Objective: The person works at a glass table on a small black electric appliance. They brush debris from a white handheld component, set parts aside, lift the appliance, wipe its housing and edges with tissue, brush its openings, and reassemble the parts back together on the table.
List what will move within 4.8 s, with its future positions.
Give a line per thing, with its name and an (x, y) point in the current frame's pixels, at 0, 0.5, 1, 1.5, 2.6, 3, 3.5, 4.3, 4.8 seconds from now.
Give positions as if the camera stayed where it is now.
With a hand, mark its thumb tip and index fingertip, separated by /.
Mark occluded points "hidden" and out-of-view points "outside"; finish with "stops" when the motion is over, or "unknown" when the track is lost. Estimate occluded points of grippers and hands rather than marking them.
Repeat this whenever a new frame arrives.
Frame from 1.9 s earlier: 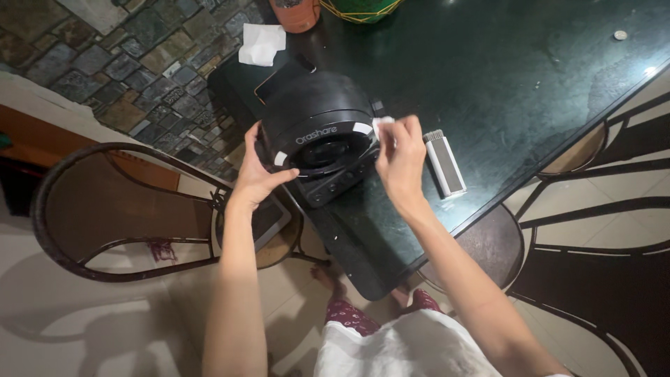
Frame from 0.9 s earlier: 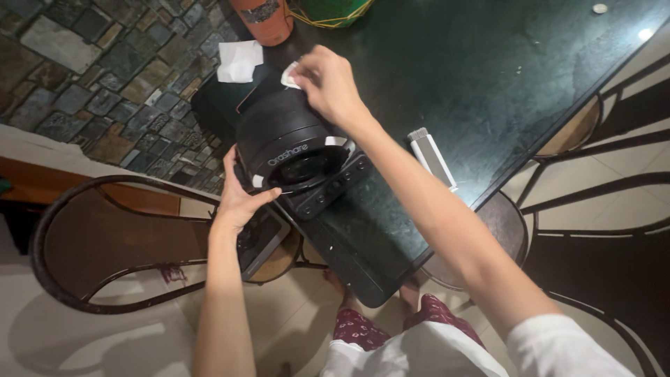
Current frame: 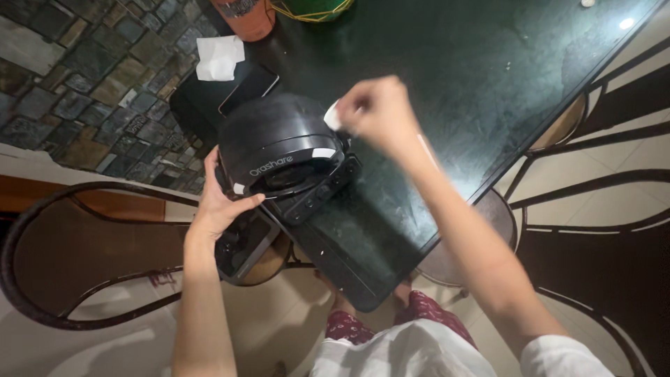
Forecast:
black Orashare desk fan: (282, 153) (283, 150) (287, 150) (285, 154) (281, 150) (276, 146) (273, 146) (275, 147) (298, 134)
crumpled white tissue: (334, 116) (341, 84) (327, 102) (330, 82) (340, 139) (340, 144) (336, 131) (330, 174) (335, 153)
left hand: (263, 201)/(225, 145) (264, 197)/(225, 141) (267, 197)/(230, 141) (266, 198)/(228, 143) (264, 197)/(225, 142) (260, 194)/(222, 139) (256, 195)/(219, 140) (260, 196)/(220, 143) (289, 186)/(238, 142)
right hand: (348, 111)/(343, 108) (341, 78)/(340, 74) (331, 99)/(332, 97) (332, 79)/(330, 74) (340, 131)/(340, 129) (339, 135)/(343, 133) (339, 134)/(341, 130) (334, 160)/(334, 157) (333, 164)/(330, 158)

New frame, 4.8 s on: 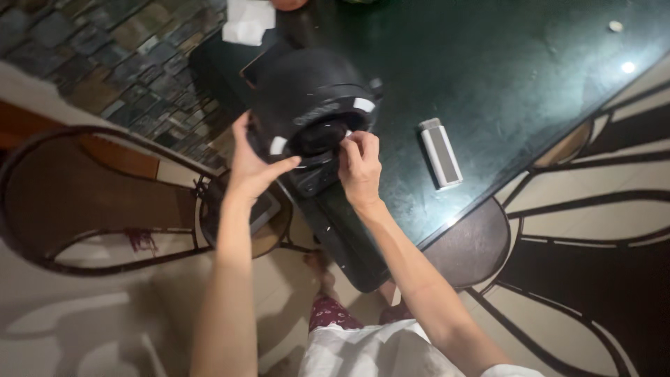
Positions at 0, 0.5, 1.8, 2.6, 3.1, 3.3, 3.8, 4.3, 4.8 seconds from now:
black Orashare desk fan: (314, 110) (332, 105) (333, 100) (333, 103) (328, 104) (323, 105) (323, 104) (327, 101) (341, 98)
crumpled white tissue: (349, 135) (327, 162) hidden (328, 142) (360, 84) (358, 95) (360, 120) (350, 139) (325, 139)
left hand: (297, 161)/(253, 109) (318, 156)/(267, 106) (319, 100)/(282, 53) (316, 98)/(283, 53) (316, 94)/(287, 51) (311, 98)/(281, 55) (305, 92)/(276, 55) (313, 92)/(281, 52) (319, 87)/(290, 52)
right hand: (345, 146)/(343, 138) (321, 161)/(320, 155) (325, 159)/(312, 138) (351, 171)/(329, 151) (394, 113)/(380, 96) (374, 136)/(371, 121) (358, 158)/(346, 146) (358, 154)/(344, 144) (321, 141)/(322, 133)

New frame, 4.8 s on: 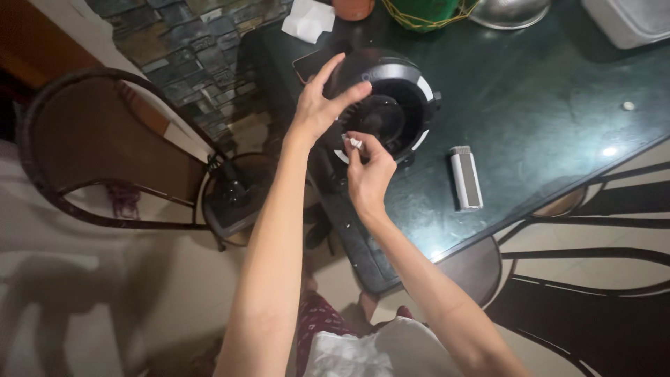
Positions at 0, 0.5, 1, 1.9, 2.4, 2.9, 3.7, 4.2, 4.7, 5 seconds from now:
crumpled white tissue: (354, 142) (368, 136) (375, 92) (405, 132) (412, 127) (357, 104) (384, 146) (369, 157) (381, 172) (390, 175)
left hand: (365, 92)/(341, 55) (355, 90)/(334, 60) (360, 92)/(342, 63) (367, 112)/(343, 57) (365, 105)/(341, 56) (361, 92)/(341, 64) (352, 88)/(334, 62) stops
right hand: (350, 143)/(353, 136) (380, 148)/(374, 131) (359, 127)/(351, 115) (399, 145)/(398, 131) (410, 128)/(406, 118) (350, 149)/(347, 136) (382, 142)/(379, 144) (381, 163)/(373, 153) (393, 169)/(388, 154) (411, 165)/(400, 156)

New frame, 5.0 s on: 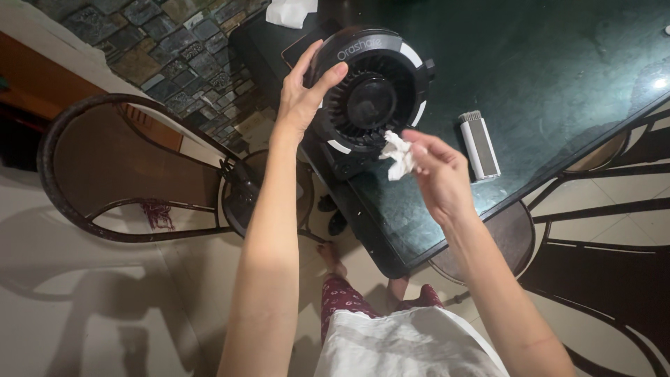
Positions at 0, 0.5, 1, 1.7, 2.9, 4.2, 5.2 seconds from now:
black Orashare desk fan: (366, 92) (362, 94) (362, 94) (361, 98) (351, 103) stops
crumpled white tissue: (398, 155) (410, 106) (359, 84) (391, 111) (349, 155) (392, 115) (373, 71)
left hand: (342, 71)/(323, 43) (337, 75)/(320, 46) (336, 83)/(317, 49) (343, 99)/(315, 45) (319, 92)/(302, 48) (327, 96)/(305, 48) (327, 83)/(312, 49)
right hand: (418, 141)/(406, 133) (404, 107)/(411, 87) (364, 95)/(360, 77) (394, 113)/(394, 98) (358, 172)/(351, 154) (395, 152)/(385, 134) (415, 93)/(406, 80)

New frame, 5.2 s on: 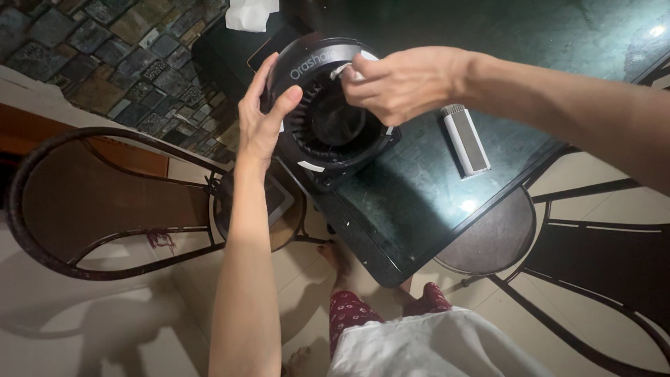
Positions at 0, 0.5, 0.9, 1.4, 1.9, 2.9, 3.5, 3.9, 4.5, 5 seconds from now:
crumpled white tissue: (347, 71) (365, 130) (303, 141) (323, 83) (307, 92) (377, 165) (427, 181) stops
white and gray cleaning brush: (466, 139) (466, 139) (466, 139) (466, 139) (466, 139) (466, 139) (466, 139) (462, 136) (481, 90) (299, 106)
right hand: (394, 88)/(383, 77) (365, 162)/(358, 149) (311, 162)/(299, 142) (346, 75)/(339, 61) (318, 91)/(317, 84) (408, 184)/(383, 168) (439, 171)/(445, 145) (455, 157)/(484, 138) (507, 109)/(543, 81) (370, 122)/(305, 116)

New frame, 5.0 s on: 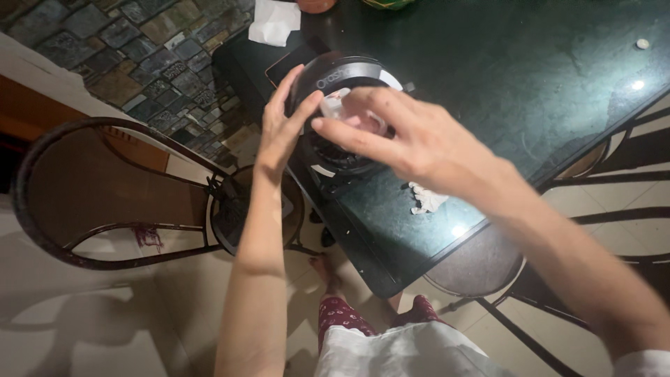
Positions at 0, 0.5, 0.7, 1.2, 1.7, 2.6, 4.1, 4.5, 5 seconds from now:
white and gray cleaning brush: (340, 107) (409, 106) (426, 133) (478, 149) (473, 160) (345, 193) (411, 149) (480, 151) (477, 147)
left hand: (317, 97)/(305, 67) (322, 96)/(306, 67) (320, 95)/(303, 66) (336, 132)/(299, 57) (350, 163)/(312, 95) (323, 166)/(285, 88) (329, 155)/(291, 89) stops
right hand: (380, 136)/(324, 124) (418, 112)/(422, 71) (456, 131)/(472, 78) (511, 149)/(529, 128) (506, 168)/(517, 157) (355, 218)/(341, 203) (417, 167)/(403, 142) (500, 150)/(513, 132) (496, 146)/(516, 138)

